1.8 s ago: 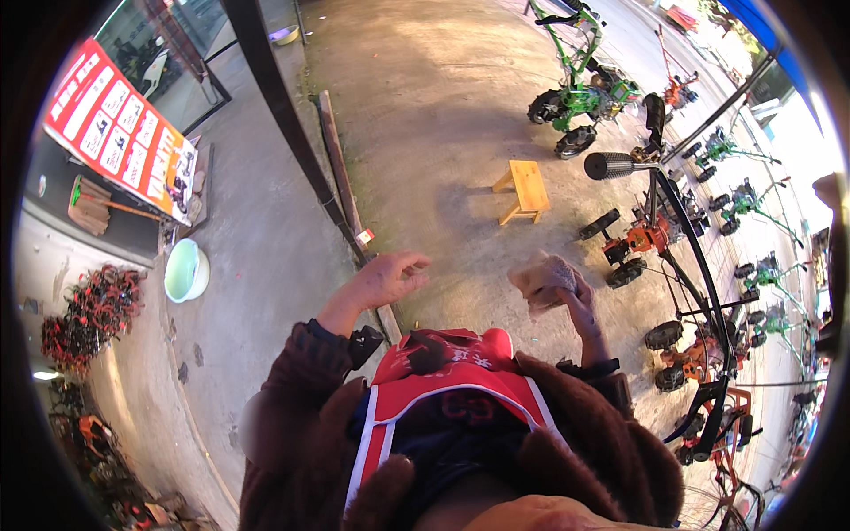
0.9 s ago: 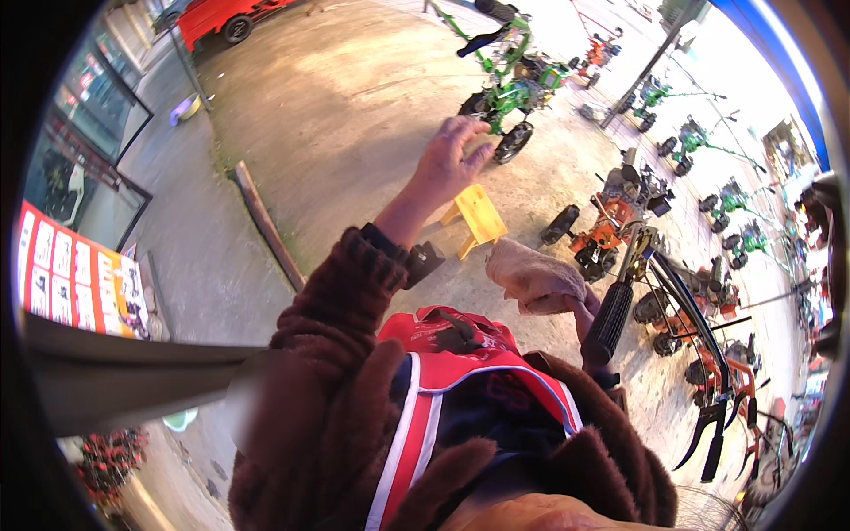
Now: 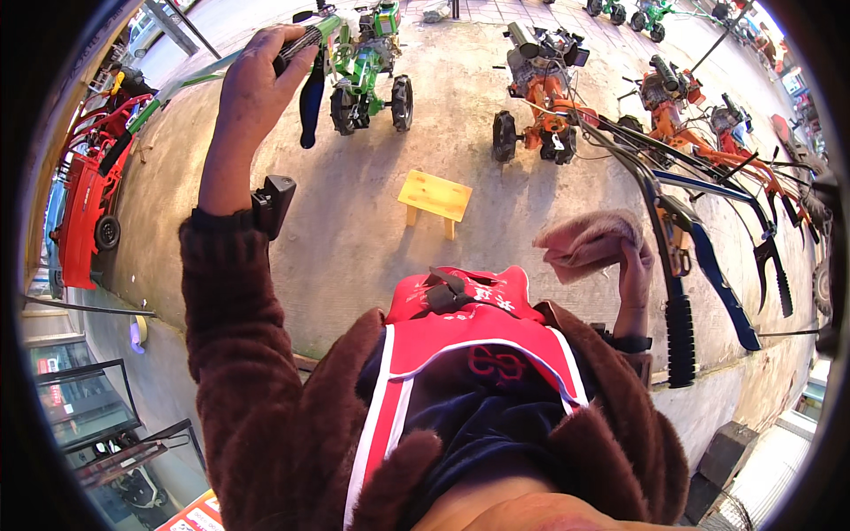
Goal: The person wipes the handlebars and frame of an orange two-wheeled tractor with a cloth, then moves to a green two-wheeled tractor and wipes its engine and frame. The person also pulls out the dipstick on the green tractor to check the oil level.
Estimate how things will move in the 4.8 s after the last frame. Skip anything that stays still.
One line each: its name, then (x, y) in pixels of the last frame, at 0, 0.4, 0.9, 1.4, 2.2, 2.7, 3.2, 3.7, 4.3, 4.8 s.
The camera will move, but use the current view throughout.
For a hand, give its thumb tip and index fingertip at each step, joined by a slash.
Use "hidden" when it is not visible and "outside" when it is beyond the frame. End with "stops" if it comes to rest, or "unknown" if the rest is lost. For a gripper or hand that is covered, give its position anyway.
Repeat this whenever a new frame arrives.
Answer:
pinkish-beige cloth: (587, 244) (551, 209) (560, 214) (548, 209) (508, 217) (322, 224) (201, 226) (193, 199) (108, 171) (139, 167)
left hand: (313, 48)/(299, 33) (307, 50)/(302, 37) (301, 48)/(299, 36) (299, 46)/(295, 37) (323, 48)/(303, 23) (211, 229)/(214, 214) (200, 214)/(198, 200) (184, 194)/(188, 184) (111, 170)/(103, 160) (125, 134)/(129, 122)
right hand: (626, 240)/(624, 225) (600, 210)/(596, 197) (593, 204)/(588, 192) (582, 202)/(577, 191) (540, 204)/(534, 195) (327, 211)/(326, 200) (212, 185)/(207, 177) (141, 162)/(127, 147) (107, 145)/(112, 126) (140, 148)/(143, 126)

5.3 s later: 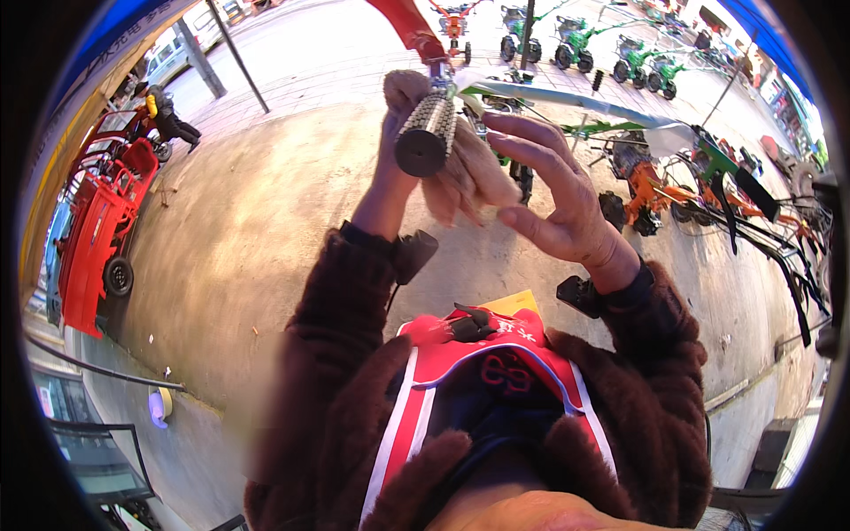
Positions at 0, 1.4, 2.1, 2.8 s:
pinkish-beige cloth: (461, 170) (443, 49) (461, 85) (427, 121)
left hand: (413, 98)/(428, 88) (444, 63)/(448, 44) (458, 87)/(465, 85) (430, 109)/(435, 111)
right hand: (500, 210)/(490, 138) (476, 138)/(446, 125) (430, 201)/(431, 183) (434, 302)/(504, 242)

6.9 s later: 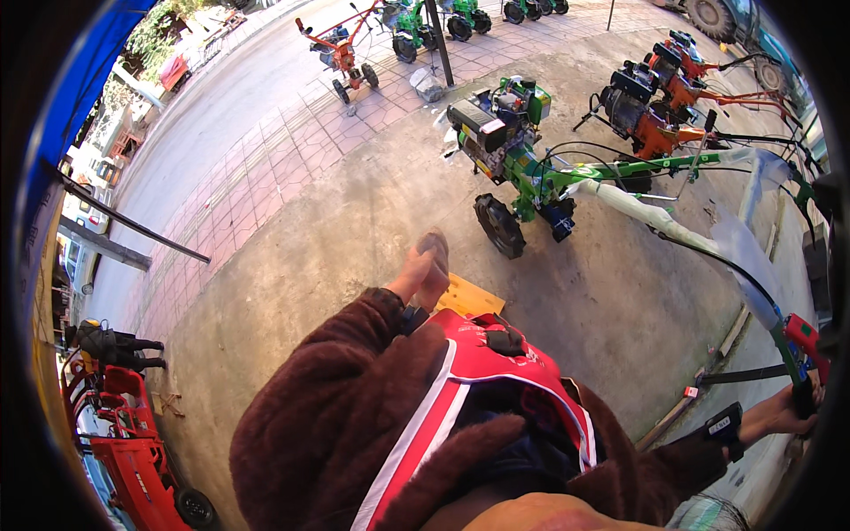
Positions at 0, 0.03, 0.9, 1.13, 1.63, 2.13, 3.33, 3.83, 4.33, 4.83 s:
pinkish-beige cloth: (433, 259) (435, 259) (513, 255) (505, 260) (498, 262) (500, 248) (487, 194) (497, 208) (497, 177) (484, 145)
left hand: (433, 246)/(434, 244) (435, 245)/(436, 244) (506, 233)/(504, 232) (504, 238)/(501, 236) (494, 238)/(492, 237) (494, 223)/(493, 223) (483, 174)/(482, 174) (484, 185)/(482, 185) (499, 159)/(500, 158) (487, 141)/(490, 138)

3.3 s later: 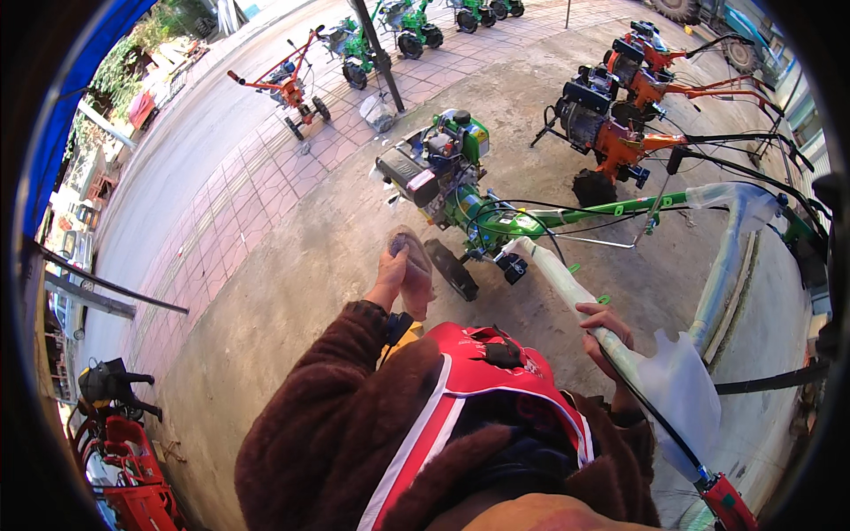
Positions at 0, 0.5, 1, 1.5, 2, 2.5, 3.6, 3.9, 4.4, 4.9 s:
pinkish-beige cloth: (413, 265) (425, 280) (425, 243) (412, 204) (418, 217) (443, 238) (457, 273) stops
left hand: (406, 245)/(407, 244) (408, 257)/(409, 256) (426, 223)/(428, 219) (415, 199)/(419, 194) (414, 215)/(419, 210) (436, 235)/(443, 236) (455, 268)/(459, 267) (461, 263)/(462, 261) (464, 260)/(466, 261) (465, 256)/(468, 256)
right hand: (588, 340)/(588, 328) (590, 336)/(589, 326) (582, 340)/(614, 300) (576, 309)/(602, 299) (561, 296)/(594, 279) (551, 272)/(569, 267) (576, 273)/(570, 277) (595, 268)/(591, 265) (587, 268)/(584, 264) (573, 240)/(570, 240)

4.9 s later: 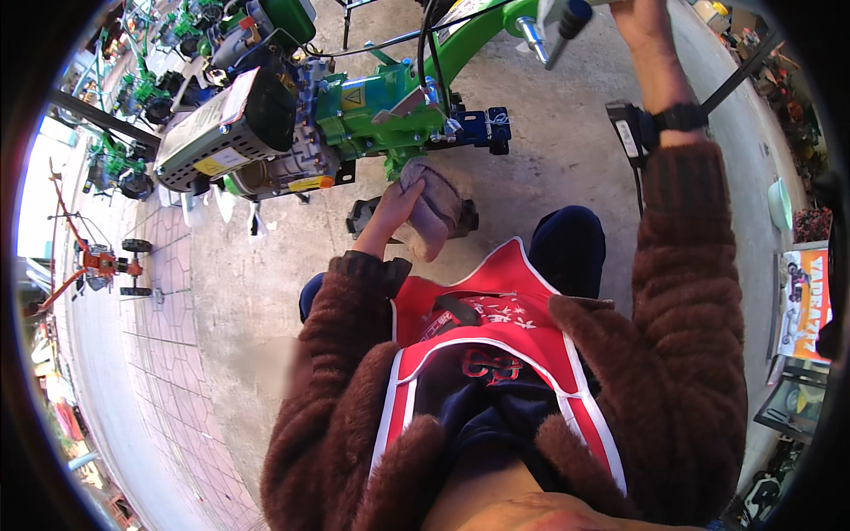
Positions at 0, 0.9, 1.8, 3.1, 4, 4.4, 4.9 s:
pinkish-beige cloth: (430, 206) (361, 182) (362, 88) (370, 89) (210, 223) (232, 141) (203, 97)
left hand: (420, 181)/(419, 180) (318, 161)/(312, 145) (381, 90)/(368, 74) (388, 84)/(378, 81) (155, 148)/(138, 148) (232, 89)/(215, 87) (203, 98)/(198, 92)

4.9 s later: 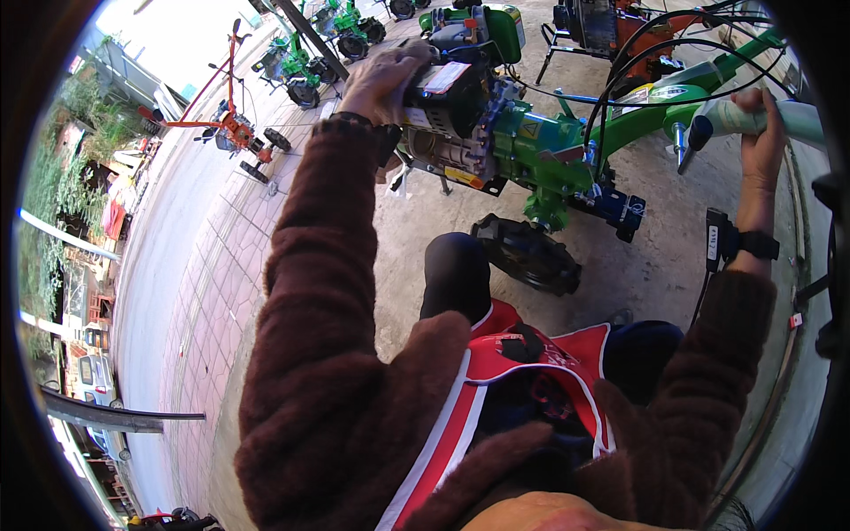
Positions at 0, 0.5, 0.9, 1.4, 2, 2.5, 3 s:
pinkish-beige cloth: (414, 60) (396, 67) (380, 83) (388, 116) (377, 127) (407, 3) (451, 23)
left hand: (416, 61)/(411, 54) (399, 54)/(392, 55) (365, 42)/(357, 56) (362, 54)/(349, 66) (339, 74)/(329, 80) outside (435, 50)/(466, 33)

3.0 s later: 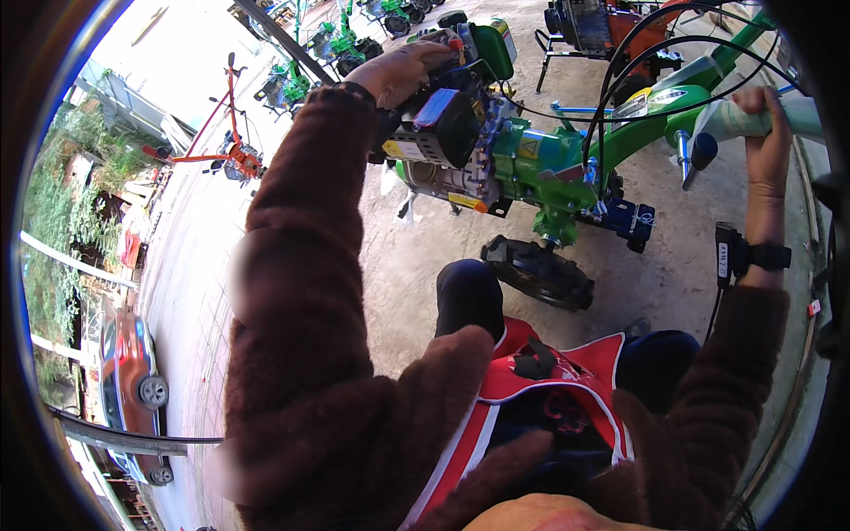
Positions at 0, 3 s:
pinkish-beige cloth: (437, 45) (485, 193)
left hand: (424, 75)/(454, 54) (477, 176)/(457, 156)
right hand: (766, 92)/(757, 104) (674, 217)/(669, 206)

